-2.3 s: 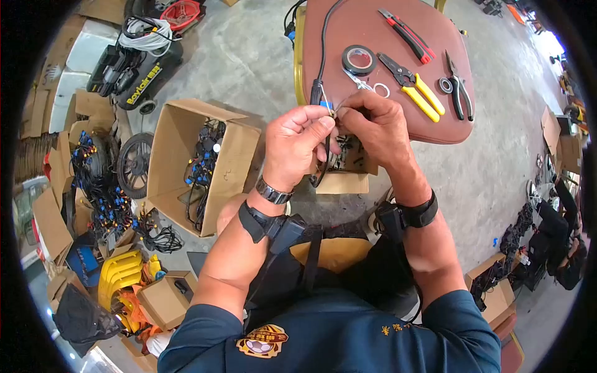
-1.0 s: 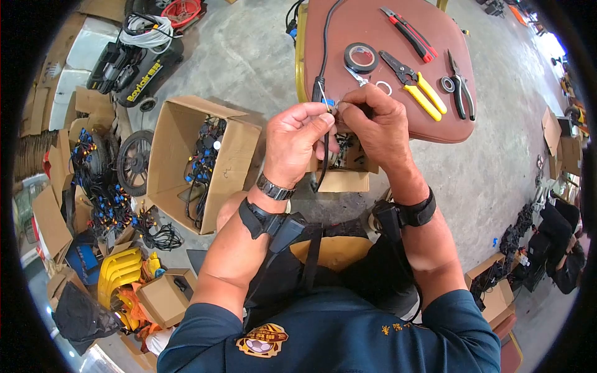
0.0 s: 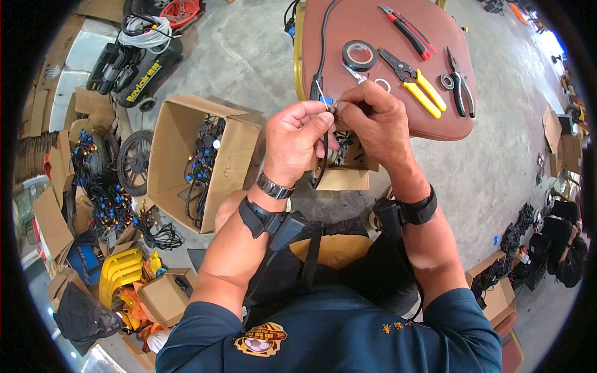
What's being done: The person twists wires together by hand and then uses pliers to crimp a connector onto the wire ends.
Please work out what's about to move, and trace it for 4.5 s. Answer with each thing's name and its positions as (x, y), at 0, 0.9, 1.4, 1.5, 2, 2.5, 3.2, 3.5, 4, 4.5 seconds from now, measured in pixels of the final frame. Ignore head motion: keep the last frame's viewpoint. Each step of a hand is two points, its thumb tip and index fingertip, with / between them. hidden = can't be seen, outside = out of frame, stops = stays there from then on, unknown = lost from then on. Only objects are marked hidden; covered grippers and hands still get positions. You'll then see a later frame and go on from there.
short black cable with stripped wires: (326, 147) (323, 146) (328, 147) (326, 147) (323, 147) (324, 145) (324, 146) (322, 147) (322, 145) (307, 162)
right hand: (346, 108)/(345, 104) (344, 111)/(343, 108) (348, 107)/(346, 105) (348, 109)/(345, 105) (344, 115)/(342, 113) (347, 111)/(346, 109) (350, 111)/(348, 109) (345, 120)/(343, 117) (350, 111)/(347, 109) (331, 121)/(328, 111)

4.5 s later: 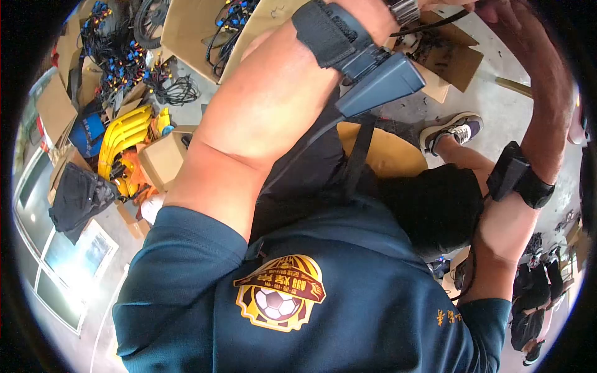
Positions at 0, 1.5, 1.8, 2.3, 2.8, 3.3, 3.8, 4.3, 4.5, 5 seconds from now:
short black cable with stripped wires: (448, 20) hidden (515, 31) (521, 17) hidden hidden (539, 62) (503, 21) (497, 16) (492, 11)

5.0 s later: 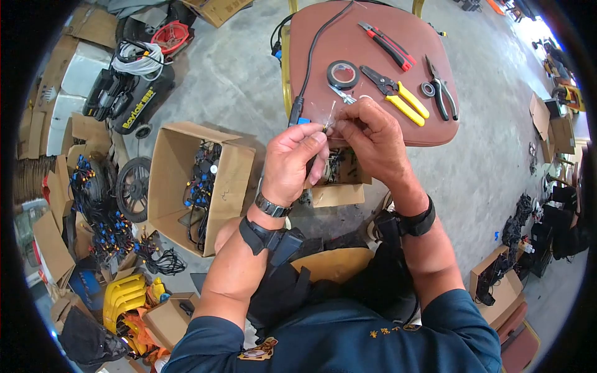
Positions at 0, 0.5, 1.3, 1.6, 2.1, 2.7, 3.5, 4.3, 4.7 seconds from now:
short black cable with stripped wires: (311, 162) (308, 159) (307, 162) (302, 161) (291, 149) (305, 161) (311, 168) (313, 167) (321, 153)
left hand: (318, 135)/(325, 129) (313, 133)/(316, 125) (319, 135)/(325, 132) (314, 133)/(321, 131) (298, 126)/(304, 122) (314, 135)/(321, 131) (324, 145)/(328, 144) (323, 140)/(327, 139) (324, 140)/(328, 137)
right hand: (343, 124)/(342, 119) (331, 144)/(329, 142) (348, 124)/(346, 123) (355, 120)/(352, 119) (350, 157)/(348, 151) (337, 140)/(334, 122) (347, 135)/(346, 131) (343, 137)/(343, 135) (346, 133)/(345, 129)

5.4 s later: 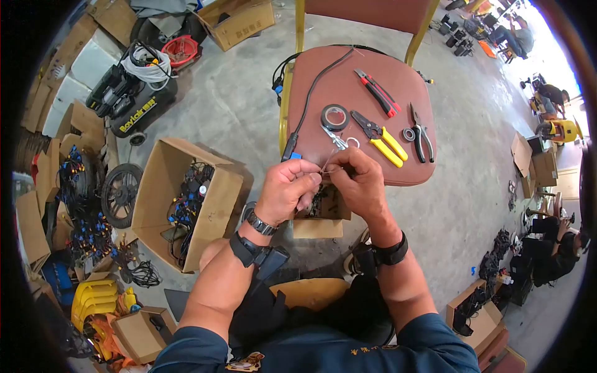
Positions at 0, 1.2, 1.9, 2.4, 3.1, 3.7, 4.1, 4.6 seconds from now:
short black cable with stripped wires: (311, 186) (298, 188) (312, 172) (312, 171) (314, 171) (316, 172) (315, 173) (319, 177)
left hand: (316, 176)/(319, 173) (308, 167)/(310, 163) (314, 169)/(312, 161) (314, 167)/(312, 161) (316, 169)/(314, 162) (318, 171)/(316, 167) (318, 172)/(317, 171) (319, 177)/(318, 174)
right hand: (334, 168)/(335, 166) (332, 169)/(333, 167) (328, 170)/(331, 159) (334, 163)/(334, 163) (339, 164)/(337, 153) (338, 167)/(338, 163) (342, 167)/(341, 162) (345, 168)/(344, 166)

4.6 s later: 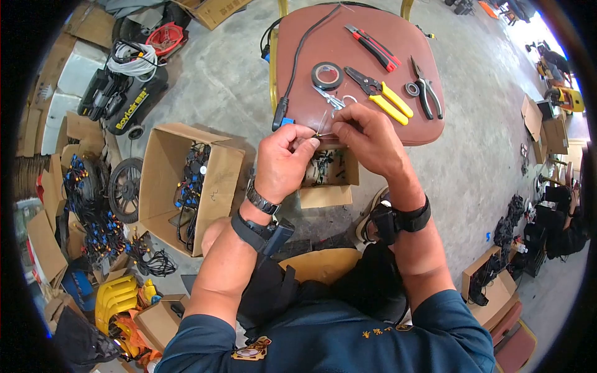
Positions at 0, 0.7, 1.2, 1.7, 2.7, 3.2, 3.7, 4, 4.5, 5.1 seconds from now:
short black cable with stripped wires: (312, 142) (299, 142) (292, 162) (304, 172) (307, 171) (308, 170) (317, 175) (321, 156) (321, 174) (329, 159)
left hand: (314, 142)/(312, 138) (305, 134)/(304, 130) (307, 139)/(313, 136) (315, 151)/(318, 148) (319, 150)/(320, 149) (317, 148)/(319, 147) (325, 155)/(321, 157) (331, 163)/(318, 160) (328, 163)/(329, 157) (331, 166)/(320, 165)
right hand: (341, 128)/(340, 126) (334, 132)/(328, 110) (330, 136)/(324, 130) (330, 132)/(328, 132) (332, 133)/(332, 127) (327, 138)/(322, 133) (325, 141)/(327, 141) (326, 142)/(327, 143) (332, 140)/(331, 141) (336, 151)/(332, 146)

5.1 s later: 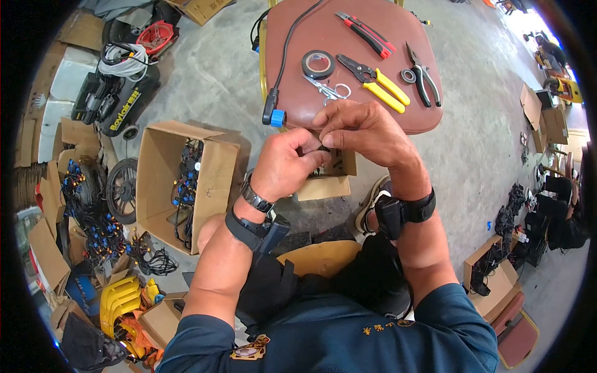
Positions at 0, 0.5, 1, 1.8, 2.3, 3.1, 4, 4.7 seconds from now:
short black cable with stripped wires: (322, 151) (316, 159) (316, 158) (329, 148) (320, 163) (310, 153) (302, 140) (314, 130)
left hand: (324, 158)/(312, 158) (324, 152)/(312, 151) (324, 148)/(320, 148) (333, 157)/(332, 152) (329, 150)/(319, 153) (321, 141)/(308, 142) (310, 138)/(301, 139) (320, 137)/(311, 133)
right hand: (329, 142)/(324, 137) (323, 135)/(321, 130) (328, 124)/(323, 123) (334, 136)/(329, 132) (331, 129)/(332, 126) (314, 128)/(316, 130) (317, 138)/(313, 128) (322, 114)/(319, 117)

